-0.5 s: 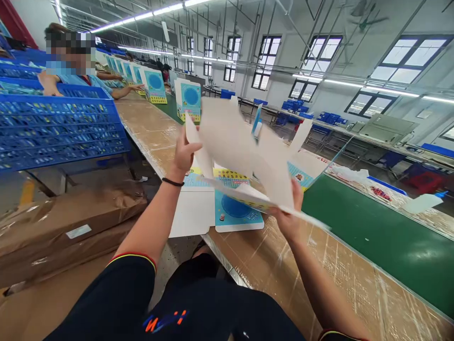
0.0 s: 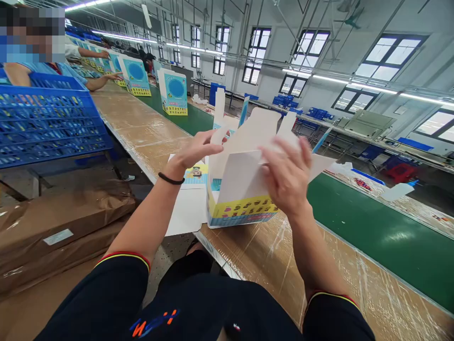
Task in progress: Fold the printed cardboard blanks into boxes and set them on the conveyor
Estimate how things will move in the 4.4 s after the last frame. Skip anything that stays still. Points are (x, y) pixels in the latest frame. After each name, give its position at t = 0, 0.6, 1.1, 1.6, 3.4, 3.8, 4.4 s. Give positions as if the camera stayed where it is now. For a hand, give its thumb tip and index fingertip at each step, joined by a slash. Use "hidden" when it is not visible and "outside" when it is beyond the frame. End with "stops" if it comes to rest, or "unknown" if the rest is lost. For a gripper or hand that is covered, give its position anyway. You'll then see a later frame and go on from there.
blue and yellow printed cardboard box: (245, 185) (245, 190) (248, 184) (257, 172) (321, 162) (309, 177) (283, 151)
blue and yellow printed cardboard box: (190, 194) (190, 194) (190, 194) (190, 194) (190, 194) (190, 194) (213, 194)
left hand: (223, 150)/(227, 143) (204, 148)/(217, 152) (226, 171)/(215, 157) (221, 168)/(222, 161) (204, 208)/(208, 200) (191, 200)/(193, 197) (182, 188)/(177, 180)
right hand: (259, 164)/(256, 152) (222, 179)/(229, 191) (269, 156)/(263, 151) (249, 171)/(247, 165) (346, 154)/(352, 154) (311, 165)/(313, 164) (243, 167)/(249, 176)

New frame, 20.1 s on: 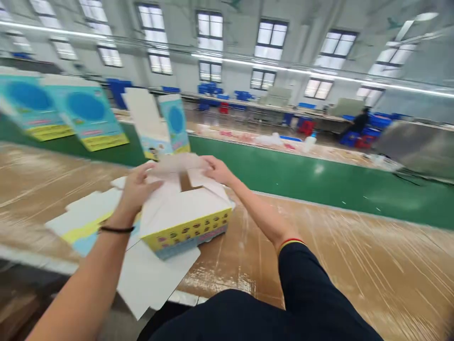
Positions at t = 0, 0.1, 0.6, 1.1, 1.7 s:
blue and yellow printed cardboard box: (186, 208) (190, 209) (197, 205) (183, 214) (256, 157)
left hand: (166, 179)/(162, 170) (162, 180)/(165, 180) (185, 193)/(178, 170) (151, 184)/(143, 165) (140, 237)/(133, 231)
right hand: (200, 173)/(193, 161) (204, 170)/(195, 172) (195, 182)/(192, 164) unknown

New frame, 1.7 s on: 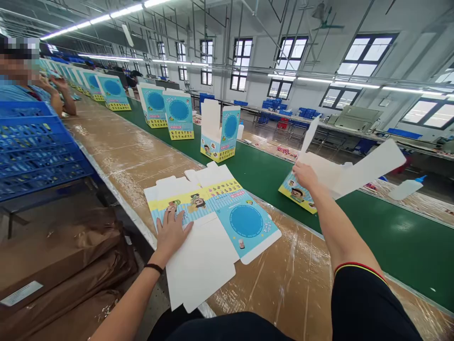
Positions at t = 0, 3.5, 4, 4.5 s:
blue and yellow printed cardboard box: (316, 185) (304, 159) stops
blue and yellow printed cardboard box: (211, 227) (229, 175) (207, 191) (246, 199)
left hand: (188, 221)/(184, 213) (160, 162)/(158, 141) (164, 135)/(180, 138) (223, 170)/(219, 160)
right hand: (297, 173)/(292, 175) (285, 225)/(268, 186) (284, 188)/(284, 151) (258, 175)/(254, 175)

